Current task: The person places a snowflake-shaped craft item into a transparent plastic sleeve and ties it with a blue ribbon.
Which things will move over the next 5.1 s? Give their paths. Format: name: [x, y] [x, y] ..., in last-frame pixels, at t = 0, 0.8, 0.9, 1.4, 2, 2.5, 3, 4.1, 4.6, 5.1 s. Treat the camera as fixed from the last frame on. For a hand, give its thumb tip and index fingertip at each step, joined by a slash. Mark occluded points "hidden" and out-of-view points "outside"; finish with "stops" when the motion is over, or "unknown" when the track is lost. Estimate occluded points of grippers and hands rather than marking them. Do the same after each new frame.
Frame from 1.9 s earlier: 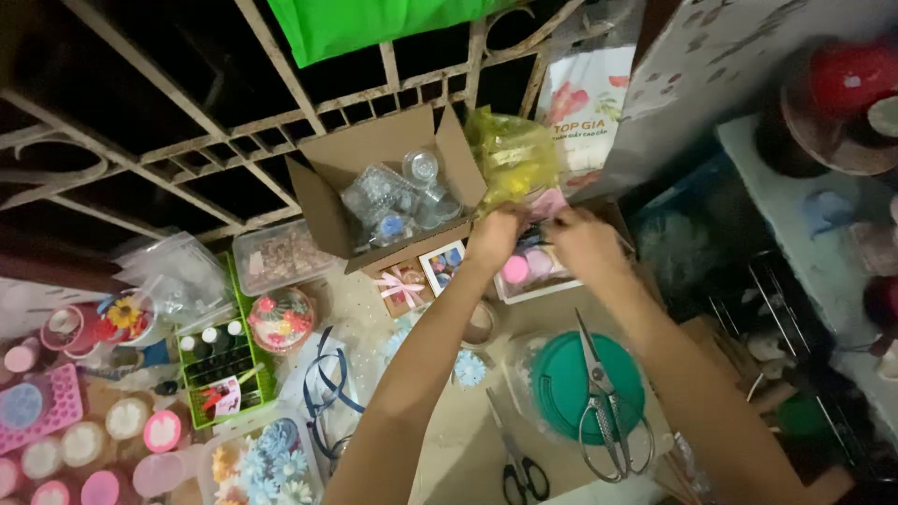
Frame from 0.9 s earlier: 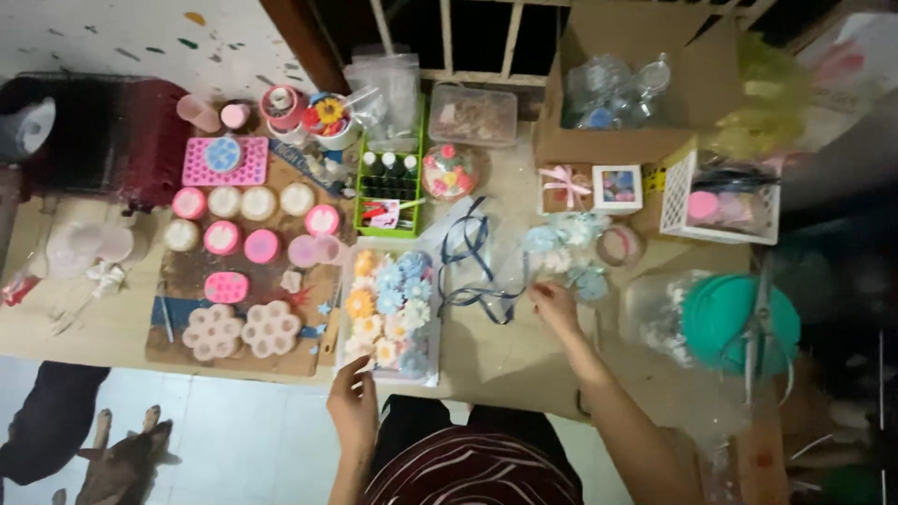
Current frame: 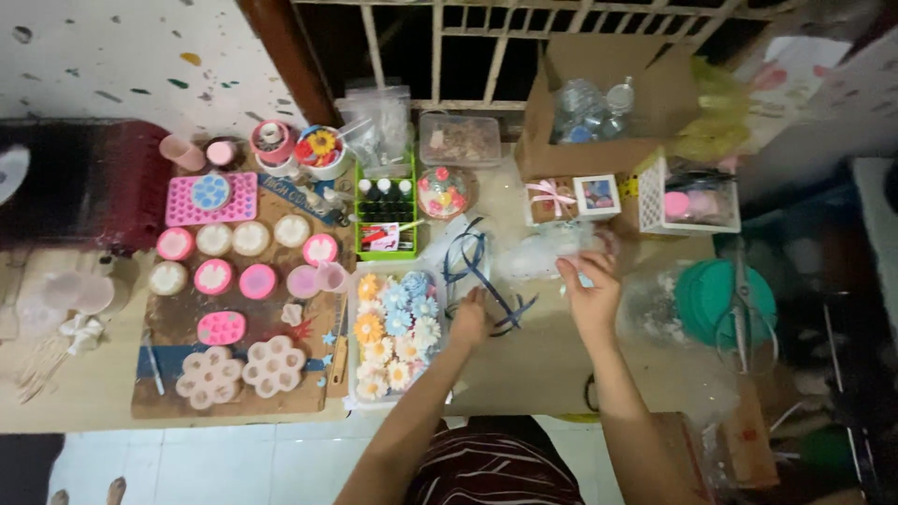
white snowflake-shaped flower: [427, 331] [427, 331] [427, 331] [427, 331] [452, 324] [491, 361] [565, 370] [568, 370] [557, 357] [564, 347]
transparent dotted sleeve: [540, 257] [497, 344] [470, 346] [235, 390] [335, 341] [474, 356] [552, 403] [565, 418] [556, 404] [556, 375]
left hand: [493, 324]/[482, 289] [453, 291]/[467, 302] [422, 282]/[432, 293] [190, 382]/[203, 385] [294, 332]/[281, 339] [472, 330]/[476, 326] [512, 329]/[548, 333] [523, 333]/[545, 340] [530, 354]/[546, 333] [540, 352]/[550, 326]
right hand: [560, 264]/[567, 257] [569, 421]/[563, 404] [571, 403]/[557, 395] [430, 354]/[439, 327] [436, 337]/[459, 311] [482, 383]/[494, 330] [541, 386]/[585, 341] [550, 391]/[589, 347] [580, 379]/[642, 339] [561, 379]/[570, 354]

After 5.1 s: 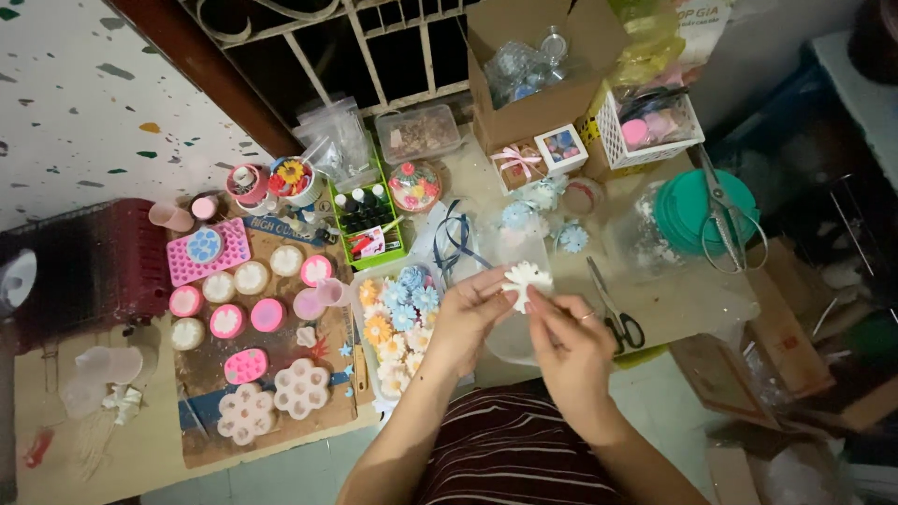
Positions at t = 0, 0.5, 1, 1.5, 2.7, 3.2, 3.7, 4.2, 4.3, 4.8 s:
white snowflake-shaped flower: [526, 283] [522, 283] [494, 248] [538, 273] [532, 263] [540, 239] [592, 202] [530, 245] [528, 251] [537, 276]
transparent dotted sleeve: [519, 309] [514, 307] [502, 293] [527, 295] [541, 246] [551, 229] [580, 232] [531, 265] [527, 270] [529, 295]
left hand: [511, 297]/[517, 271] [509, 297]/[515, 273] [475, 257]/[478, 241] [521, 283]/[533, 248] [528, 293]/[522, 282] [540, 298]/[535, 251] [519, 366]/[533, 366] [532, 263]/[534, 241] [527, 266]/[529, 243] [533, 289]/[537, 270]
right hand: [531, 314]/[531, 287] [529, 320]/[519, 291] [543, 375]/[530, 352] [545, 285]/[545, 273] [535, 279]/[537, 269] [550, 249]/[548, 245] [606, 210]/[600, 210] [547, 254]/[548, 238] [557, 259]/[571, 234] [612, 265]/[567, 271]

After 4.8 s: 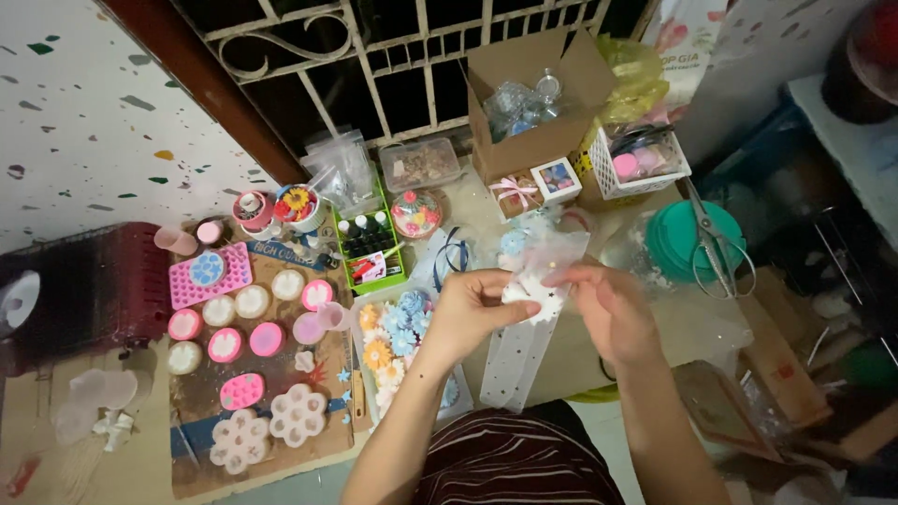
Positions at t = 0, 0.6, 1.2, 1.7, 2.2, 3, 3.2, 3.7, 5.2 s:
white snowflake-shaped flower: [535, 297] [533, 301] [506, 247] [477, 232] [476, 232] [557, 291] [551, 292] [537, 322] hidden
transparent dotted sleeve: [528, 316] [529, 315] [508, 271] [519, 246] [497, 266] [551, 308] [566, 295] [559, 309] [544, 280]
left hand: [531, 310]/[534, 292] [531, 316]/[531, 303] [507, 260]/[505, 242] [480, 241]/[474, 250] [475, 245]/[475, 231] [548, 307]/[552, 290] [549, 321]/[555, 305] [539, 341]/[541, 326] [511, 307]/[521, 286]
right hand: [605, 286]/[563, 293] [662, 240]/[604, 231] [535, 313]/[512, 323] [503, 345]/[507, 273] [608, 316]/[630, 275] [561, 363]/[534, 353] [547, 362]/[541, 354] [545, 307]/[590, 239] [546, 297]/[546, 288]

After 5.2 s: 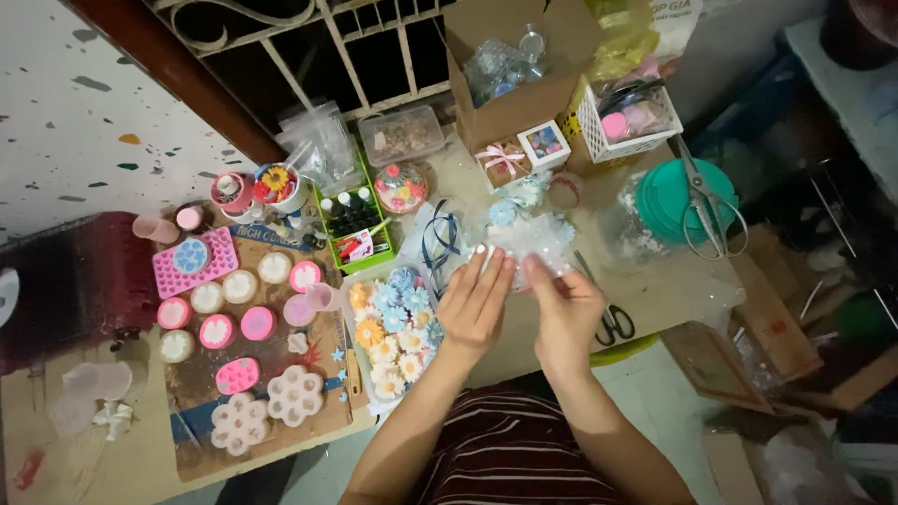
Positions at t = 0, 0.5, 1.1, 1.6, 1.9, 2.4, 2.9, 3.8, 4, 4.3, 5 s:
white snowflake-shaped flower: hidden [496, 334] [423, 351] [425, 326] [435, 312] [494, 321] [474, 318] [470, 283] [472, 291] [476, 294] [480, 300]
transparent dotted sleeve: [530, 250] [497, 309] [416, 336] [416, 310] [428, 295] [503, 301] [506, 299] [491, 250] [491, 263] stops
blue ribbon: hidden [471, 253] [464, 259] [452, 235] [473, 183] [544, 217] [525, 261] [538, 302] [529, 311] [538, 306] [528, 317]
left hand: [497, 280]/[505, 258] [494, 317]/[496, 311] [412, 331]/[415, 329] [415, 306]/[415, 301] [419, 291]/[423, 279] [498, 302]/[501, 285] [501, 309]/[501, 298] [485, 252]/[480, 246] [491, 261]/[483, 254] [495, 262]/[485, 257] [494, 270]/[485, 268]
right hand: [534, 267]/[533, 258] [513, 302]/[507, 297] [474, 268]/[479, 258] [462, 232]/[457, 226] [491, 206]/[490, 193] [549, 222]/[553, 211] [543, 288]/[529, 272] [518, 270]/[508, 262] [512, 267]/[508, 265] stops

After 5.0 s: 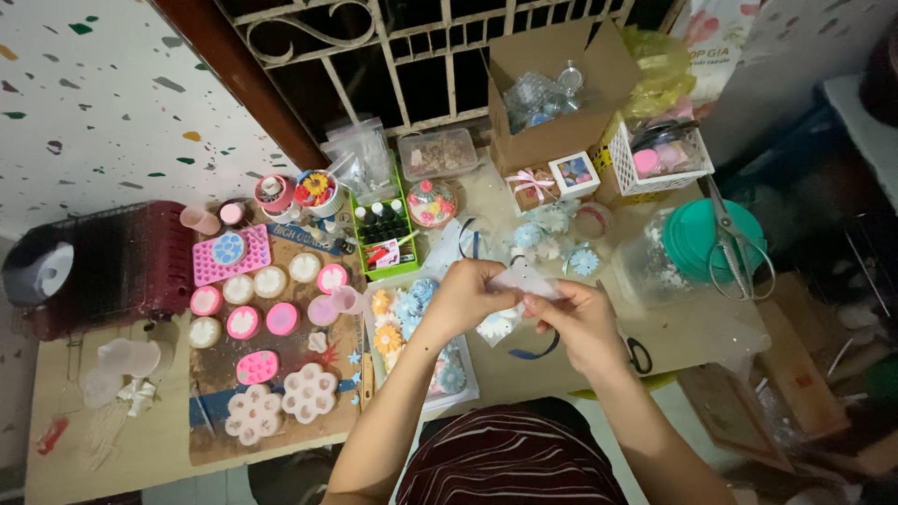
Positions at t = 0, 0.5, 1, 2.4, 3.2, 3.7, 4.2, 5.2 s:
white snowflake-shaped flower: [498, 324] [501, 324] [502, 327] [499, 332] [564, 328] [559, 326] [551, 330] [533, 303]
transparent dotted sleeve: [514, 296] [516, 300] [514, 307] [505, 325] [573, 323] [569, 319] [558, 319] [540, 287]
blue ribbon: [544, 346] [540, 344] [539, 345] [512, 286] [572, 281] [561, 282] [549, 288] [510, 263]
left hand: [515, 297]/[506, 293] [516, 293]/[512, 288] [519, 296]/[515, 294] [504, 304]/[506, 301] [561, 265]/[560, 271] [566, 286]/[551, 297] [563, 301]/[565, 292] [537, 272]/[529, 271]
right hand: [531, 302]/[525, 293] [534, 299]/[531, 286] [533, 300]/[529, 285] [520, 305]/[517, 299] [597, 306]/[592, 302] [589, 301]/[584, 297] [576, 291]/[573, 288] [556, 268]/[566, 259]

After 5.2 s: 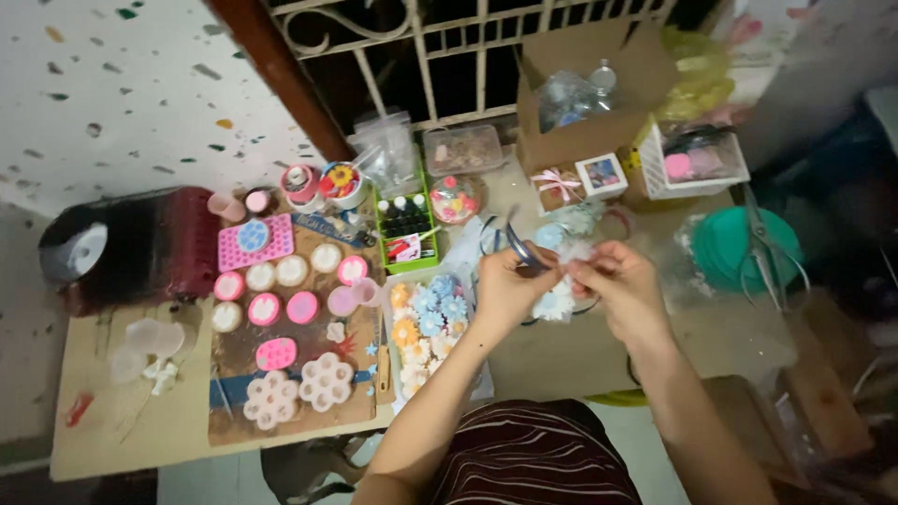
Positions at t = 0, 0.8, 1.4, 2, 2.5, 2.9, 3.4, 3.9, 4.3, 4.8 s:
transparent dotted sleeve: [561, 285] [572, 228] [595, 236] [609, 271] [613, 257] [617, 247] [620, 244] [600, 249] [598, 252] [609, 270]
blue ribbon: [532, 260] [571, 268] [555, 252] [571, 261] [528, 274] [583, 295] [590, 277] [579, 280] [579, 283] [586, 296]
left hand: [559, 269]/[551, 267] [573, 232]/[561, 236] [586, 247]/[572, 255] [606, 276]/[592, 281] [581, 263]/[583, 262] [612, 251]/[596, 250] [610, 252]/[597, 253] [586, 252]/[576, 261] [587, 251]/[575, 260] [599, 271]/[586, 280]
right hand: [578, 266]/[589, 258] [548, 359]/[546, 341] [602, 253]/[613, 248] [558, 240]/[550, 230] [549, 287]/[547, 273] [589, 324]/[584, 318] [599, 296]/[599, 282] [614, 288]/[622, 271] [595, 299]/[606, 291] [592, 303]/[605, 299]

